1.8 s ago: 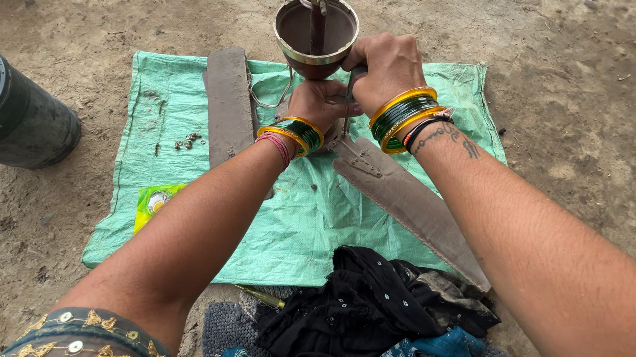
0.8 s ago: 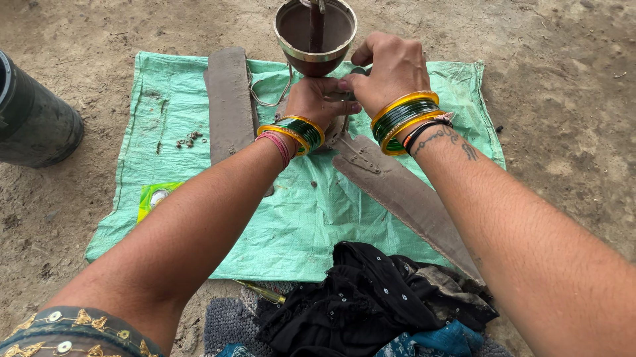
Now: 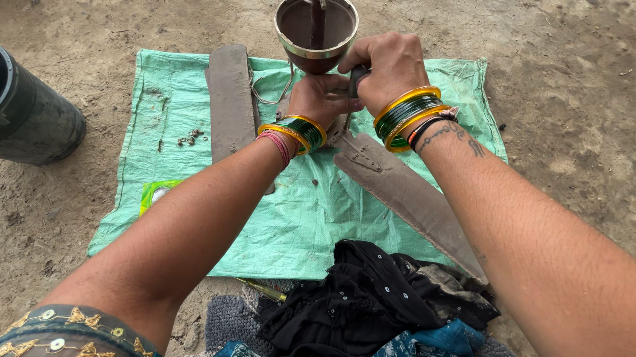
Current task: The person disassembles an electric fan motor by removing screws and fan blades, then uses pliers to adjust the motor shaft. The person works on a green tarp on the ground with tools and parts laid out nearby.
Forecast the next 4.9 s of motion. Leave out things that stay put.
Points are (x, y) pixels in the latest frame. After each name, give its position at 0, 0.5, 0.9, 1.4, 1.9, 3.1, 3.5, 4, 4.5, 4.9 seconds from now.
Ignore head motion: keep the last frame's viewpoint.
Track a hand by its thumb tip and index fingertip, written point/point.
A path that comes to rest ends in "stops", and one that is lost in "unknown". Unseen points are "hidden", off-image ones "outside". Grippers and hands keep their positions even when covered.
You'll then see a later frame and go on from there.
grey-handled screwdriver: (354, 87) (351, 85) (352, 89) (353, 85) (352, 85) (355, 84) (377, 97) (403, 134) (399, 147) (324, 153)
maroon fan motor with downrod: (317, 61) (317, 61) (315, 62) (319, 62) (317, 63) (317, 64) (313, 77) stops
left hand: (363, 106)/(358, 85) (358, 108)/(350, 89) (361, 106)/(355, 86) (360, 106)/(355, 86) (362, 109)/(357, 88) (360, 107)/(359, 92) (347, 121)/(355, 105) (352, 122)/(344, 128) (337, 129)/(333, 128) (202, 137)/(204, 135)
right hand: (357, 77)/(348, 64) (350, 72)/(349, 59) (356, 70)/(353, 57) (353, 76)/(353, 63) (348, 82)/(352, 71) (355, 82)/(350, 75) (399, 84)/(392, 88) (424, 140)/(424, 135) (420, 158)/(417, 147) (353, 155)/(332, 156)

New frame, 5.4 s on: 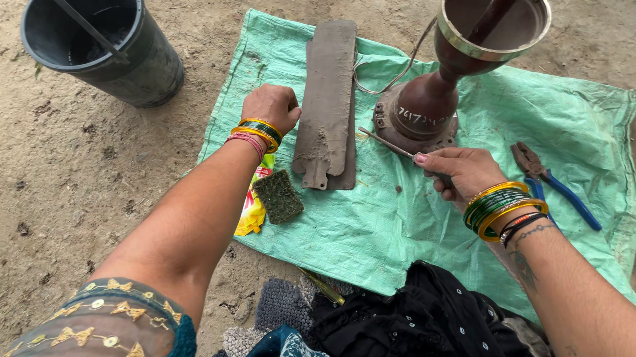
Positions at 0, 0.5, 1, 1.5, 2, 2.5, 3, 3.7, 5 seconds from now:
grey-handled screwdriver: (412, 157) (481, 158) (477, 156) (462, 137) (457, 135) (442, 144) (454, 148) (457, 134) hidden
maroon fan motor with downrod: (445, 77) (445, 77) (445, 77) (440, 79) (445, 86) (443, 90) (436, 84) stops
left hand: (297, 112)/(294, 108) (397, 143)/(407, 137) (402, 146)/(417, 134) (417, 124)/(410, 104) (443, 125)/(426, 70) (440, 128)/(426, 72) (438, 124)/(418, 63) (438, 124)/(418, 62) (431, 125)/(415, 68)
right hand: (419, 157)/(421, 165) (490, 158)/(495, 157) (482, 144)/(487, 157) (475, 136)/(463, 131) (453, 131)/(476, 133) (448, 143)/(476, 140) (459, 157)/(472, 146) (459, 133)/(465, 127) (473, 150)/(470, 150)

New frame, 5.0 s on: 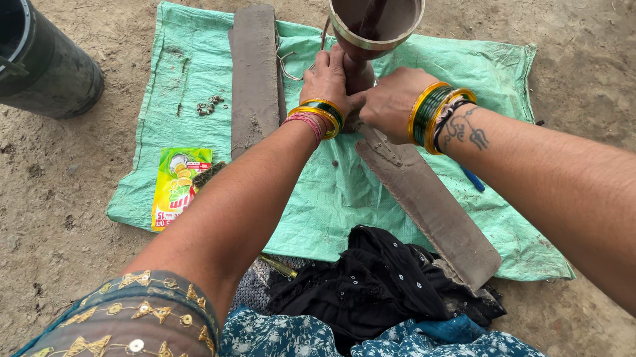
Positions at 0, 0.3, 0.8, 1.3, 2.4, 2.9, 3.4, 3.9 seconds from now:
grey-handled screwdriver: hidden hidden hidden hidden (385, 99) (387, 82) (396, 73) (392, 84)
maroon fan motor with downrod: (357, 61) (356, 55) (360, 43) (358, 41) (362, 45) (358, 46) (363, 49) (359, 38)
left hand: (363, 101)/(340, 45) (349, 104)/(333, 54) (342, 104)/(345, 84) (350, 119)/(347, 96) (400, 107)/(392, 89) (400, 104)/(385, 81) (403, 91)/(394, 73) (397, 100)/(387, 70)
right hand: (394, 120)/(393, 120) (377, 115)/(389, 102) (369, 108)/(364, 104) (369, 105)/(359, 92) (393, 79)/(390, 80) (388, 81)/(385, 64) (399, 72)/(399, 60) (385, 88)/(383, 71)

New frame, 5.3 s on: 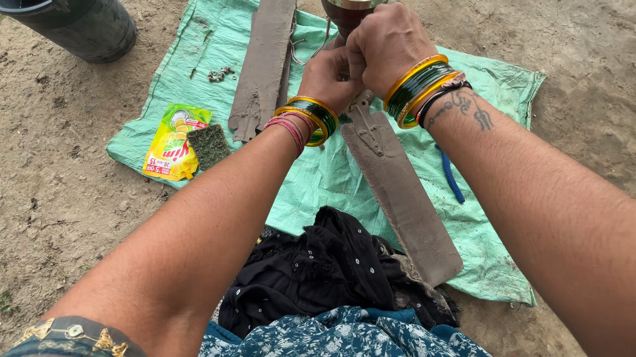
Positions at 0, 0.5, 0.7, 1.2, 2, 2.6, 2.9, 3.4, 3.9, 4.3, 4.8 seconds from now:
grey-handled screwdriver: hidden (364, 62) (360, 69) (363, 61) (370, 59) (375, 58) (365, 75) (365, 62) (371, 59) (375, 57) (398, 83)
maroon fan motor with downrod: (344, 28) (349, 30) (346, 29) (349, 33) (348, 36) stops
left hand: (370, 81)/(367, 65) (374, 89)/(355, 64) (375, 82)/(369, 57) (375, 79)/(360, 63) (380, 88)/(371, 65) (378, 81)/(356, 61) (377, 96)/(368, 76) (373, 83)/(360, 61) (375, 89)/(374, 66) (378, 92)/(366, 71) (364, 87)/(364, 73)
right hand: (369, 63)/(358, 63) (369, 58)/(360, 45) (369, 57)/(357, 48) (365, 61)/(367, 50) (371, 63)/(365, 56) (372, 66)/(377, 55) (370, 71)/(360, 68) (348, 67)/(366, 57) (376, 75)/(374, 68) (373, 67)/(382, 57) (372, 90)/(372, 74)

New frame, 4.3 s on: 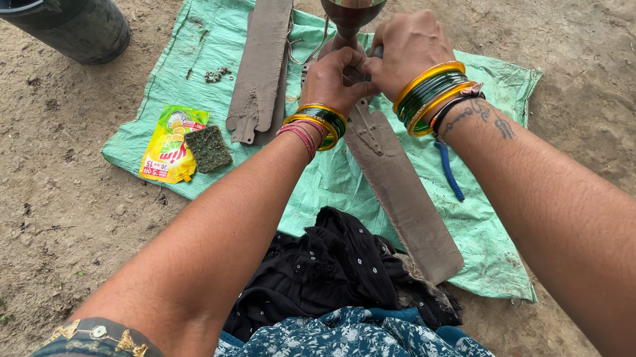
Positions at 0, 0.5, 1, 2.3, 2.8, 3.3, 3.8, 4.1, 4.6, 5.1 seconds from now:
grey-handled screwdriver: (374, 56) (396, 82) (412, 101) (325, 107) (286, 93) (307, 102) (385, 120) (388, 146) (381, 138) (216, 124)
brown fan blade: (402, 189) (402, 189) (402, 189) (402, 189) (402, 189) (402, 189) (402, 189) (393, 190) (407, 167) (277, 133)
left hand: (377, 91)/(364, 70) (363, 86)/(362, 72) (342, 105)/(345, 91) (246, 79)/(236, 78) (202, 73)/(202, 67) (202, 71)/(209, 67) (302, 97)/(309, 99) (334, 129)/(343, 127) (320, 145)/(349, 80) (198, 169)/(218, 96)
right hand: (372, 65)/(380, 55) (370, 89)/(370, 72) (440, 103)/(428, 98) (326, 125)/(333, 121) (287, 106)/(304, 104) (308, 116)/(323, 115) (369, 148)/(402, 132) (360, 186)/(411, 146) (376, 182)/(403, 137) (246, 163)/(241, 110)

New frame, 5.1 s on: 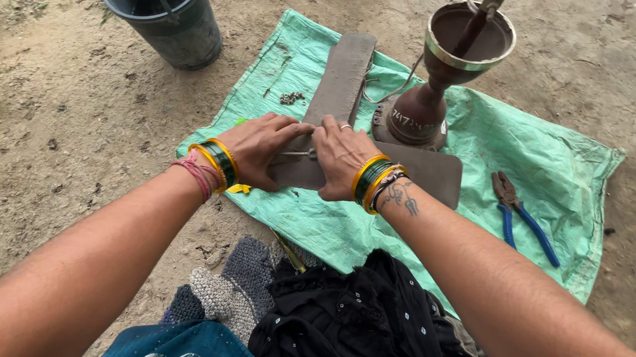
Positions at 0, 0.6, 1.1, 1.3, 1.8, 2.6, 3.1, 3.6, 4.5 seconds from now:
grey-handled screwdriver: (310, 154) (348, 100) (367, 129) (396, 158) (452, 193) stops
brown fan blade: (363, 171) (312, 80) (330, 84) (330, 95) stops
maroon fan motor with downrod: (434, 87) (434, 87) (434, 87) (434, 87) (429, 93) (419, 104) (436, 109) (447, 109) (447, 109)
black dotted cloth: (358, 312) (358, 312) (358, 312) (358, 312) (358, 312) (358, 312) (358, 312) (385, 320) (403, 292)
left hand: (276, 190)/(312, 125) (301, 141)/(261, 107) (328, 134)/(296, 110) (330, 120)/(316, 122) (440, 103)/(417, 71) (456, 92)/(441, 88) (424, 124)/(407, 106) (435, 168)/(438, 164) (427, 186)/(429, 165)
right hand: (321, 192)/(328, 142) (340, 110)/(364, 106) (366, 141)/(381, 133) (404, 167)/(411, 159) (437, 142)/(461, 102) (441, 132)/(432, 133) (451, 173)/(461, 175) (464, 334)/(466, 321) (464, 229)/(497, 216)

